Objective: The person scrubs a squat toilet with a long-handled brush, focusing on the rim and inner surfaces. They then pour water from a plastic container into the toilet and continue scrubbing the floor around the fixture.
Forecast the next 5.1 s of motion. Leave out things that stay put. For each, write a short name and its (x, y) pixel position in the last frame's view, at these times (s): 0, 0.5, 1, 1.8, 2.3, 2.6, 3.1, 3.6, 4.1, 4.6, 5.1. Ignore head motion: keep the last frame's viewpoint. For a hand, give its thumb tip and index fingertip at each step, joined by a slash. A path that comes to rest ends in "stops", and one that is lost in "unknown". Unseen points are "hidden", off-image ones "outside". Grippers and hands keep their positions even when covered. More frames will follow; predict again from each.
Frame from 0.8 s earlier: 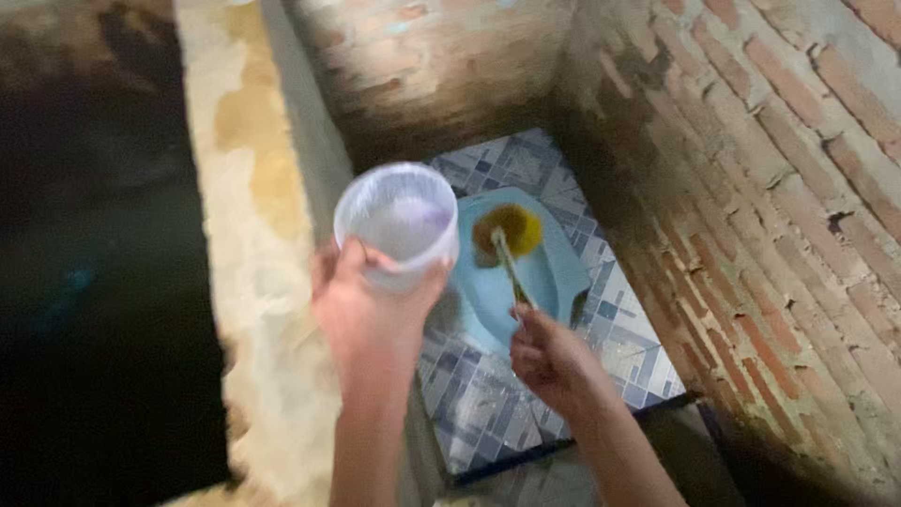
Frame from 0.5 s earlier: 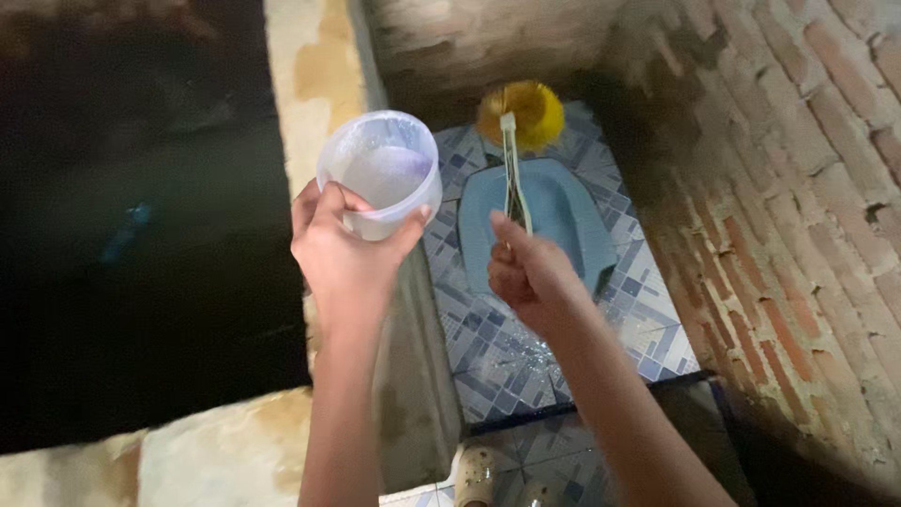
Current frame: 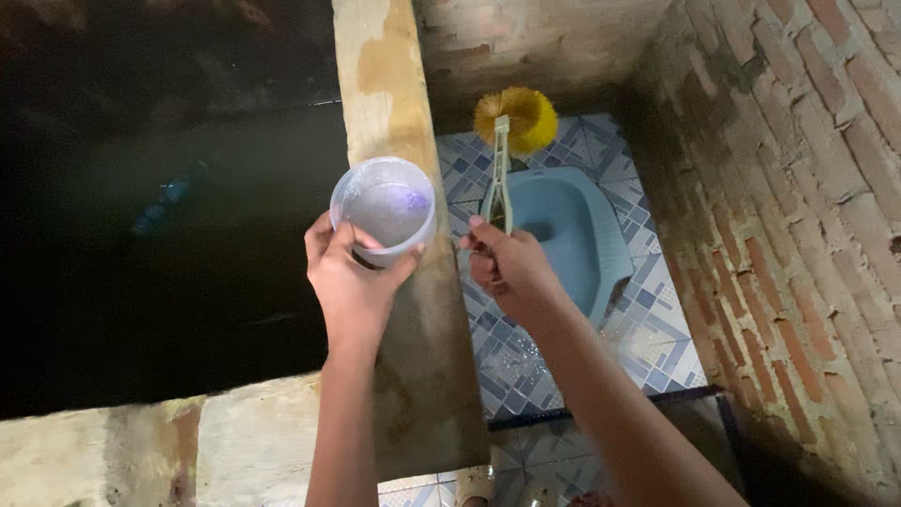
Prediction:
translucent plastic container: (383, 208) (392, 200) (407, 198) (429, 219) (429, 219) (429, 219) hidden hidden hidden hidden hidden
long-handled toilet brush with yellow bristles: (501, 166) (498, 165) (497, 169) (548, 192) (596, 202) (595, 223) (547, 287) (532, 328) (520, 339) (493, 345) (566, 360)
left hand: (416, 251)/(371, 252) (423, 242)/(376, 221) (435, 240)/(390, 207) (472, 213)/(416, 192) (597, 225)/(592, 217) (597, 258)/(585, 243) (575, 329)/(556, 326) (556, 373)/(542, 370) (546, 398)/(532, 392) (525, 380)/(521, 386) (523, 390)/(518, 394)
right hand: (477, 219)/(469, 244) (464, 218)/(458, 242) (465, 220)/(460, 240) (518, 237)/(525, 263) (575, 268)/(580, 292) (587, 281)/(589, 296) (576, 333)/(569, 359) (559, 375)/(565, 372) (550, 403)/(552, 388) (522, 401)/(525, 400) (610, 408)/(610, 397)

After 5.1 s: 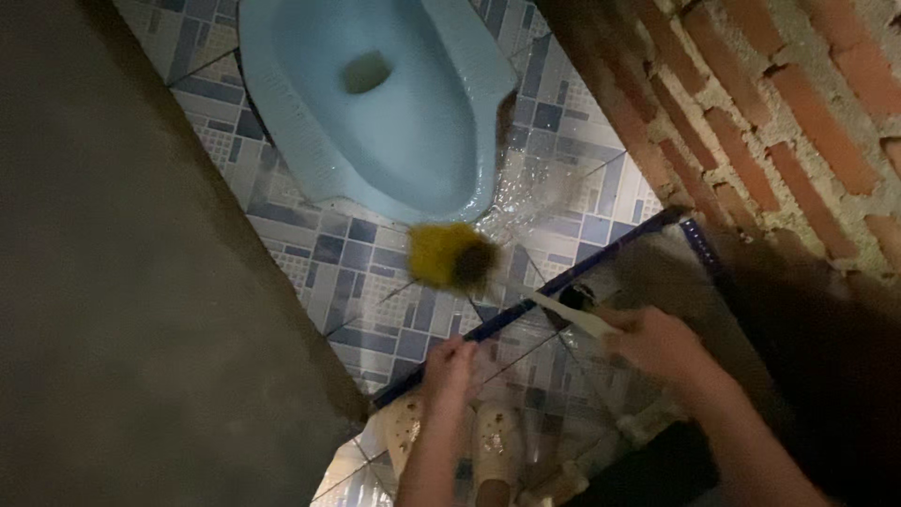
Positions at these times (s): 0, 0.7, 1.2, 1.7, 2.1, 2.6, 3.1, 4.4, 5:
long-handled toilet brush with yellow bristles: (512, 286) (545, 266) (484, 277) (373, 296) (564, 266) (471, 302) (459, 295) (550, 297) (568, 292)
left hand: (472, 345)/(470, 349) (392, 308)/(399, 295) (391, 295)/(394, 286) (415, 304)/(415, 292) (409, 307)/(408, 293) (411, 308)/(409, 297) (423, 303)/(421, 289) (422, 308)/(418, 301) (422, 312)/(416, 305)
right hand: (604, 340)/(597, 314) (628, 330)/(630, 314) (572, 319)/(572, 299) (466, 354)/(461, 330) (649, 338)/(652, 324) (575, 354)/(568, 332) (538, 360)/(528, 336) (632, 371)/(626, 348) (646, 374)/(641, 348)

